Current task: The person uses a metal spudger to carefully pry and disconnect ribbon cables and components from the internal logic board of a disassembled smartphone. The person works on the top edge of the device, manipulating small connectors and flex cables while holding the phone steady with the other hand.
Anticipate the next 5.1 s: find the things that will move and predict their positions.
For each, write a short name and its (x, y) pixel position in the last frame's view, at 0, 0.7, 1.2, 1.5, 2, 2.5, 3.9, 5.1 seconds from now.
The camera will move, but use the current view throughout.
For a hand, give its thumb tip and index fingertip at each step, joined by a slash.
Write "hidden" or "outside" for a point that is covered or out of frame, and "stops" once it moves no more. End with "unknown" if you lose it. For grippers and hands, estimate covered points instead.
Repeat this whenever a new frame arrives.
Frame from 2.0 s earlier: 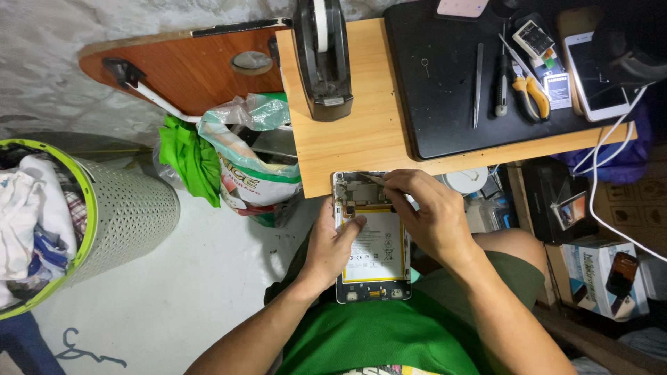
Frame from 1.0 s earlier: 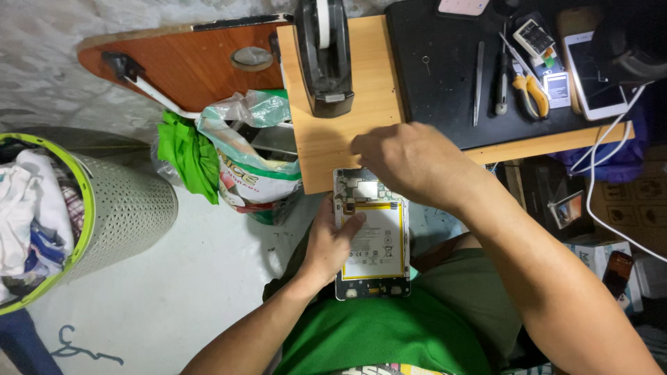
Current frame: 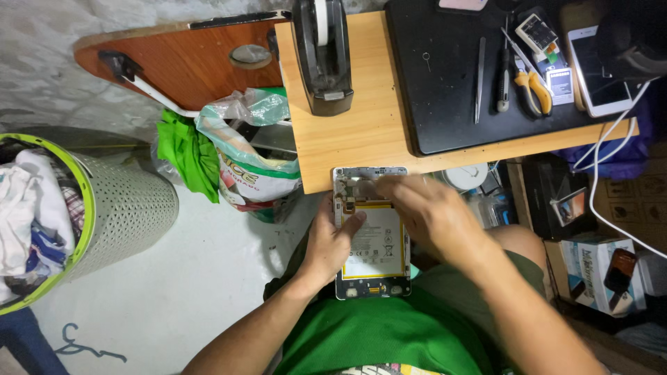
precision screwdriver with red cap: (375, 189) (372, 186) (372, 192) hidden hidden hidden (368, 181) (368, 169)
right hand: (397, 206)/(384, 189) (382, 202)/(379, 190) (380, 206)/(376, 194) (365, 183)/(365, 174) (344, 170)/(341, 155) (353, 169)/(350, 154) (370, 187)/(373, 174) (372, 170)/(367, 160)

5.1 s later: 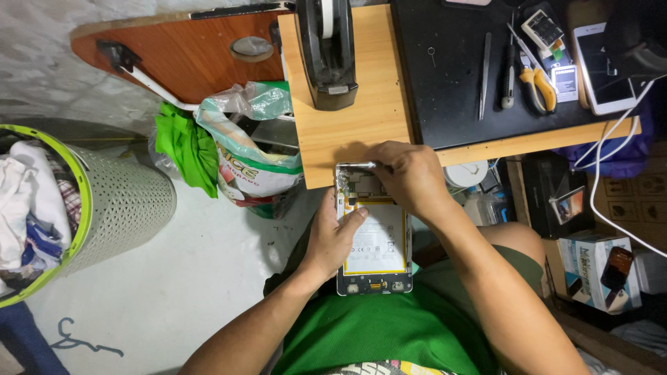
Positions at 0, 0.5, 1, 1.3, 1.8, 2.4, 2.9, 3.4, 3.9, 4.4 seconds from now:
precision screwdriver with red cap: (369, 166) (363, 169) (375, 179) (370, 190) (402, 278) (409, 303) (420, 208) (396, 172) (386, 173) (386, 166)
right hand: (373, 166)/(368, 157) (371, 167)/(366, 158) (384, 183)/(376, 168) (375, 190)/(374, 172) (403, 284)/(397, 264) (416, 307)/(409, 292) (422, 219)/(421, 202) (392, 176)/(396, 163) (389, 178)/(397, 173) (387, 174)/(394, 160)

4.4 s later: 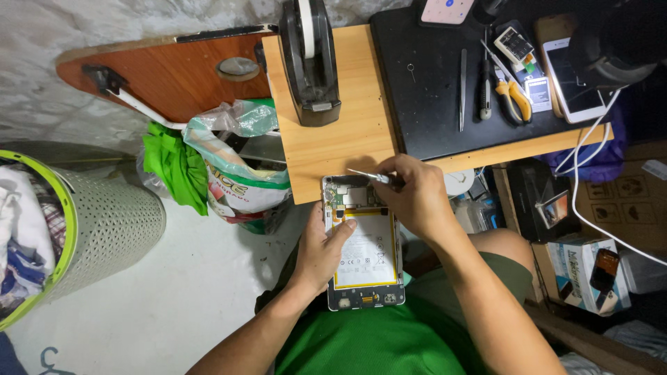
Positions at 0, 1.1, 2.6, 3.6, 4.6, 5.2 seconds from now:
precision screwdriver with red cap: (376, 177) (406, 240) (395, 181) (414, 302) (375, 183) (353, 187)
right hand: (378, 185)/(383, 171) (401, 253)/(399, 237) (396, 187)/(396, 174) (408, 308)/(404, 296) (375, 189)/(372, 168) (358, 196)/(354, 173)

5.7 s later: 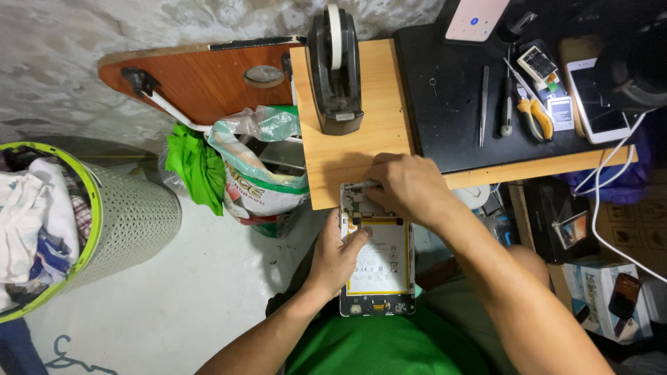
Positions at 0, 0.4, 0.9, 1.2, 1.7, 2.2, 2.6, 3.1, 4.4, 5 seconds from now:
precision screwdriver with red cap: (367, 184) (362, 180) (367, 181) (371, 181) (366, 183) (380, 164) (392, 149) (381, 114) (404, 114) (404, 114)
long metal tweezers: (484, 105) (484, 105) (484, 105) (484, 105) (484, 105) (484, 105) (484, 105) (484, 105) (477, 215) (447, 213)
right hand: (368, 193)/(372, 182) (366, 189)/(366, 178) (366, 194)/(372, 186) (369, 190)/(370, 178) (363, 189)/(365, 181) (362, 203)/(369, 192) (393, 167)/(393, 149) (370, 132)/(374, 123) (442, 210)/(448, 203) (434, 206)/(429, 196)

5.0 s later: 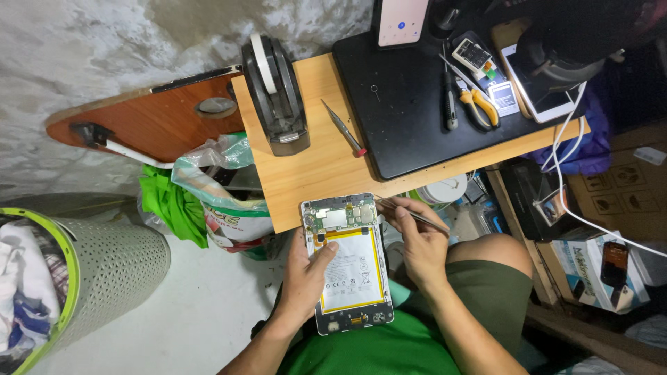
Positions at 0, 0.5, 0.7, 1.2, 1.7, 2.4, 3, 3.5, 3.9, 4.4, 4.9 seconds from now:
opened smartphone with exposed battery: (347, 265) (347, 264) (348, 264) (348, 265) (349, 264) (350, 264) (351, 264) (353, 256) (354, 257) (354, 254) (356, 252)
precision screwdriver with red cap: (344, 129) (344, 129) (344, 129) (344, 129) (344, 129) (344, 129) (358, 165) (467, 222) (396, 221) (381, 209) (371, 215)
long metal tweezers: (416, 216) (418, 232) (408, 221) (406, 217) (412, 180) (421, 119) stops
left hand: (334, 244)/(327, 223) (335, 245)/(326, 222) (336, 245)/(328, 221) (337, 246)/(330, 222) (337, 246)/(331, 225) (338, 245)/(331, 219) (340, 243)/(334, 219) (341, 236)/(334, 210) (344, 239)/(338, 214) (346, 235)/(341, 213) (348, 233)/(338, 212)
right hand: (401, 210)/(396, 200) (396, 219)/(393, 208) (401, 217)/(394, 206) (402, 216)/(393, 205) (432, 191)/(422, 196) (375, 142)/(372, 135) (369, 178)/(370, 163) (439, 209)/(445, 196) (392, 214)/(399, 194) (383, 208)/(388, 193) (374, 207)/(383, 204)

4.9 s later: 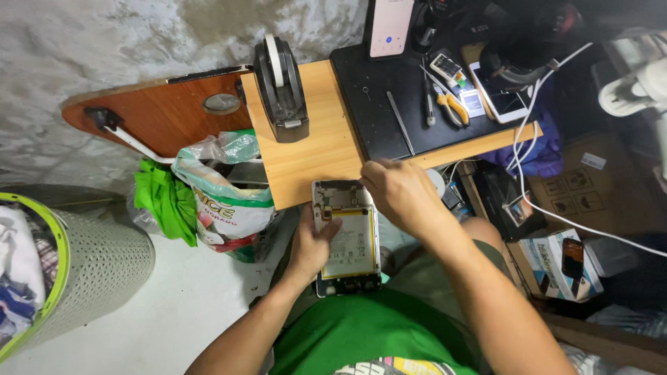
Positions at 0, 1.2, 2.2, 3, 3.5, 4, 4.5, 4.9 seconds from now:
precision screwdriver with red cap: (362, 181) hidden (377, 196) (378, 170) (359, 185) (354, 183) (377, 270) (373, 273)
right hand: (363, 184)/(370, 181) (373, 191)/(371, 179) (386, 201)/(385, 196) (383, 171)/(383, 164) (360, 184)/(353, 175) (352, 192)/(358, 177) (373, 279)/(376, 272) (370, 283)/(370, 275)

